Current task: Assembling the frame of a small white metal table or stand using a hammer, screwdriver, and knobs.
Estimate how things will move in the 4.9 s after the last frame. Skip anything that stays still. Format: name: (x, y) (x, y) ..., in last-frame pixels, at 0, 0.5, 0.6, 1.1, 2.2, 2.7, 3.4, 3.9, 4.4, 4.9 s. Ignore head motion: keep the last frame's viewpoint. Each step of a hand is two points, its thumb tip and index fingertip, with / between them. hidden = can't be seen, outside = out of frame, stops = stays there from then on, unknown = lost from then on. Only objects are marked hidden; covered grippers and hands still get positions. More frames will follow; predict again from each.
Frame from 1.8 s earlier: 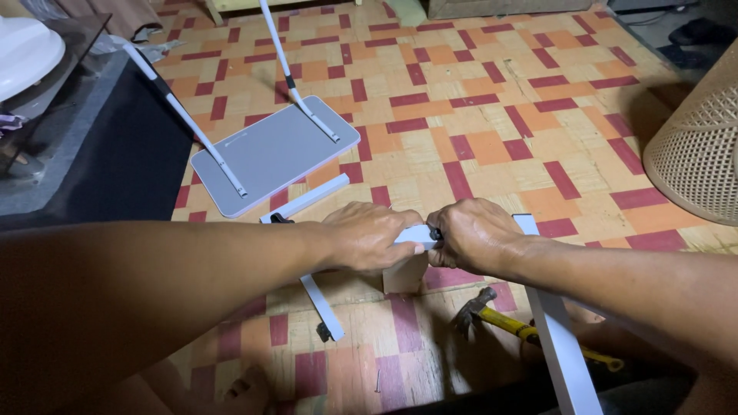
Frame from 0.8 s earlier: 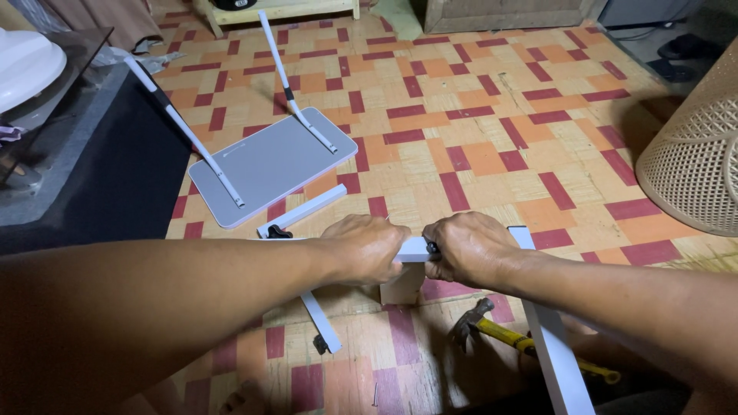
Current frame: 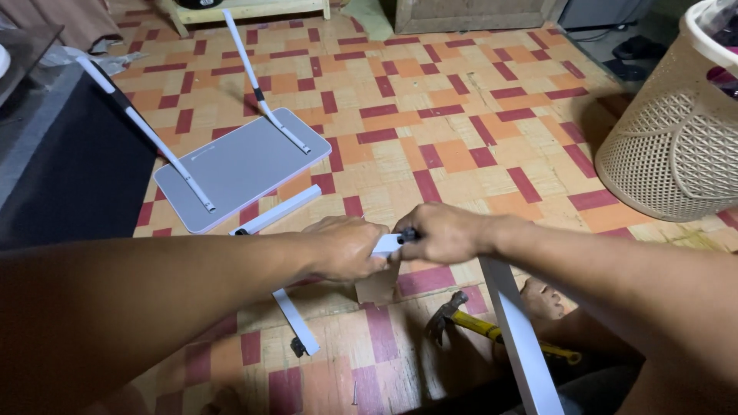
small black-handled screwdriver: (409, 235) (440, 191) (428, 208) (430, 205) (408, 242) (405, 244) (405, 241) (406, 238) (452, 206) (433, 217)
white metal tube frame with screw holes: (494, 265) (487, 244) (488, 246) (490, 246) (492, 234) (489, 230) (492, 232) (501, 277) (493, 245) (495, 253)
right hand: (398, 256)/(407, 248) (423, 170)/(442, 188) (415, 198)/(428, 201) (433, 207)/(426, 196) (409, 266)/(420, 244) (408, 267)/(413, 245) (406, 263)/(413, 243) (408, 266)/(413, 238) (455, 219)/(451, 213) (424, 239)/(435, 228)

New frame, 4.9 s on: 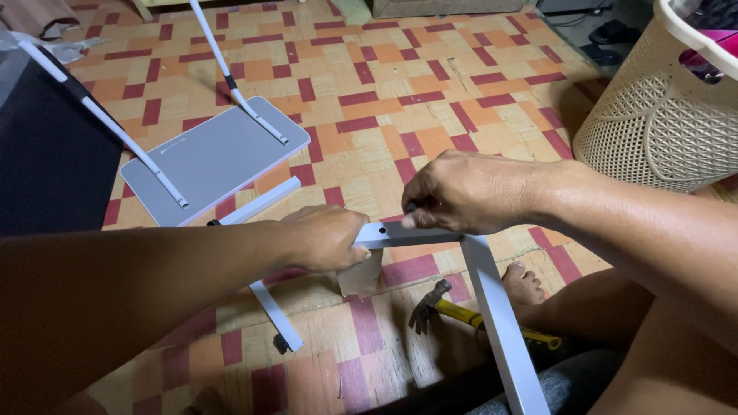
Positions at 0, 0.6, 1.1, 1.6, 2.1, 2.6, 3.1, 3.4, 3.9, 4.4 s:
small black-handled screwdriver: (411, 207) (396, 204) (398, 204) (402, 186) (427, 218) (415, 201) (412, 193) (407, 196) stops
right hand: (402, 230)/(413, 219) (397, 207)/(390, 192) (399, 204)/(403, 192) (410, 199)/(411, 193) (423, 226)/(426, 212) (408, 191)/(420, 188) (412, 179)/(421, 178) (412, 182)/(419, 182) stops

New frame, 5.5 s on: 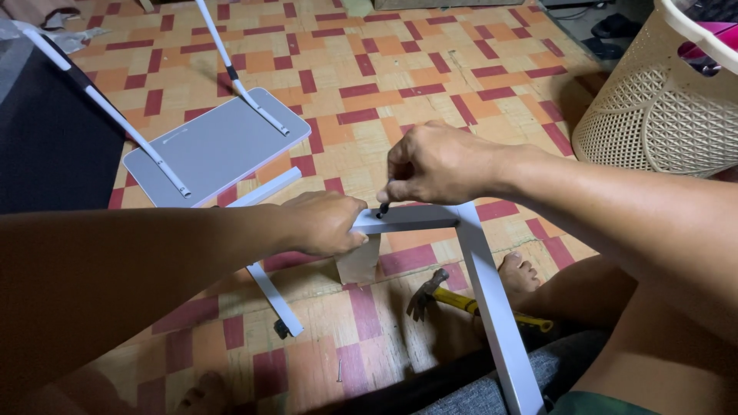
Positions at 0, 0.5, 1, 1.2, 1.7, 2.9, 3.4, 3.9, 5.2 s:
small black-handled screwdriver: (385, 205) (385, 202) (386, 202) (386, 199) (388, 197) (378, 198) (391, 219) (382, 181) (399, 175)
white metal tube frame with screw holes: (467, 219) (467, 219) (467, 219) (467, 218) (470, 233) (479, 254) (480, 251) (468, 227) (470, 230)
left hand: (361, 240)/(354, 229) (359, 239)/(354, 227) (360, 239)/(352, 230) (360, 240)/(352, 229) (358, 247)/(352, 229) (358, 249)/(353, 232) (348, 251)/(360, 203) (318, 240)/(363, 203) (313, 249)/(366, 209)
right hand: (387, 199)/(395, 194) (385, 195)/(399, 185) (386, 195)/(402, 186) (386, 194)/(401, 185) (396, 211)/(385, 199) (374, 208)/(381, 205) (397, 231)/(402, 225) (379, 200)/(389, 198) (386, 193)/(386, 182)

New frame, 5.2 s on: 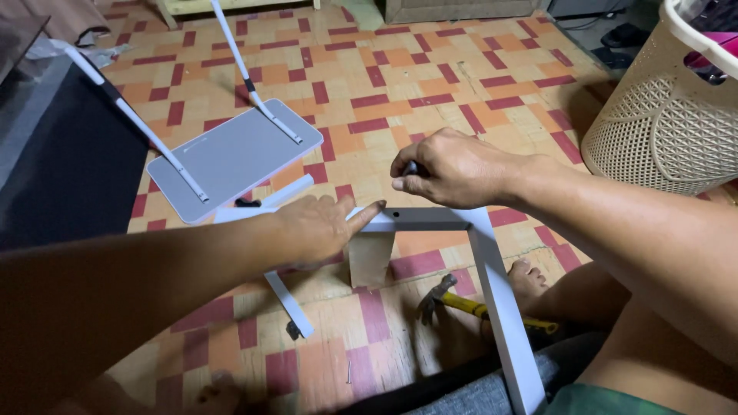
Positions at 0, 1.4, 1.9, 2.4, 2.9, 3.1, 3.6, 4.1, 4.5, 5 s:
small black-handled screwdriver: (411, 169) (402, 190) (402, 192) (403, 205) (399, 208) (403, 206) (413, 197) (403, 199) (409, 192) (405, 154)
left hand: (330, 239)/(379, 204) (333, 237)/(379, 206) (334, 234)/(379, 207) (330, 235)/(379, 204) (329, 239)/(382, 202) (330, 238)/(382, 201) (321, 238)/(384, 200) (311, 242)/(382, 202) stops
right hand: (398, 185)/(399, 177) (398, 186)/(406, 183) (392, 176)/(412, 179) (399, 191)/(419, 190) (406, 194)/(412, 177) (409, 190)/(411, 176) (411, 178)/(412, 167) (408, 178)/(408, 159) (405, 166)/(404, 157) (412, 142)/(416, 137)

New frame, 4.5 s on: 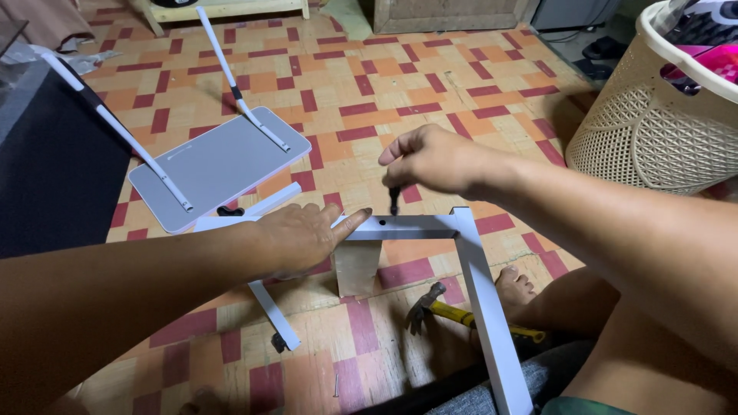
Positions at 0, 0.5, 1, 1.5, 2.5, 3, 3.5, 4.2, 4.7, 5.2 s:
small black-handled screwdriver: (394, 201) (390, 163) (401, 201) (411, 221) (391, 218) (402, 221) (394, 211) (388, 185) (386, 186) (383, 203)
left hand: (293, 255)/(366, 211) (293, 256)/(369, 212) (297, 253)/(370, 211) (294, 253)/(370, 210) (297, 250)/(368, 210) (302, 246)/(369, 208) (281, 259)/(368, 210) (302, 252)/(368, 210) (314, 244)/(365, 211) (317, 246)/(362, 212)
right hand: (390, 175)/(389, 166) (397, 150)/(400, 145) (410, 192)/(416, 185) (413, 203)/(416, 202) (396, 188)/(393, 206) (395, 211)/(402, 206) (386, 194)/(407, 190) (384, 181)/(401, 173) (380, 180)/(405, 177) (378, 179)/(395, 180)

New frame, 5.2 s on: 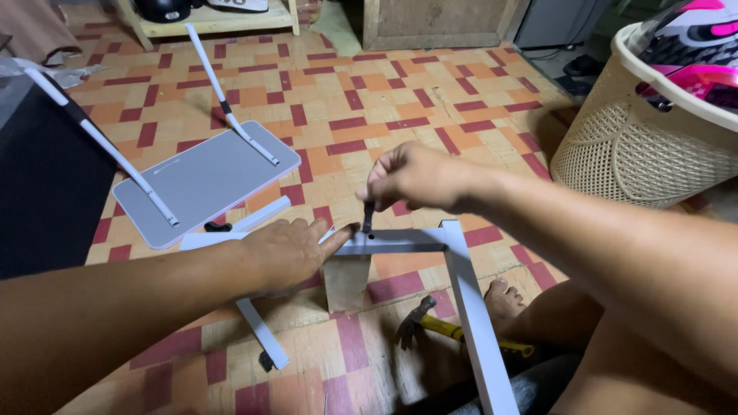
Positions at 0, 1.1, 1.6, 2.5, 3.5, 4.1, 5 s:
small black-handled screwdriver: (368, 217) (382, 217) (376, 209) (361, 207) (363, 228) (384, 219) (378, 216)
left hand: (303, 260)/(349, 226) (298, 256)/(346, 218) (308, 260)/(321, 248) (324, 262)/(329, 241) (319, 260)/(322, 239) (304, 253)/(328, 223) (301, 254)/(323, 234)
right hand: (362, 193)/(379, 194) (366, 192)/(384, 196) (363, 185)/(380, 191) (357, 174)/(372, 182) (362, 207)/(370, 200) (376, 206)/(378, 196) (373, 201)/(375, 190)

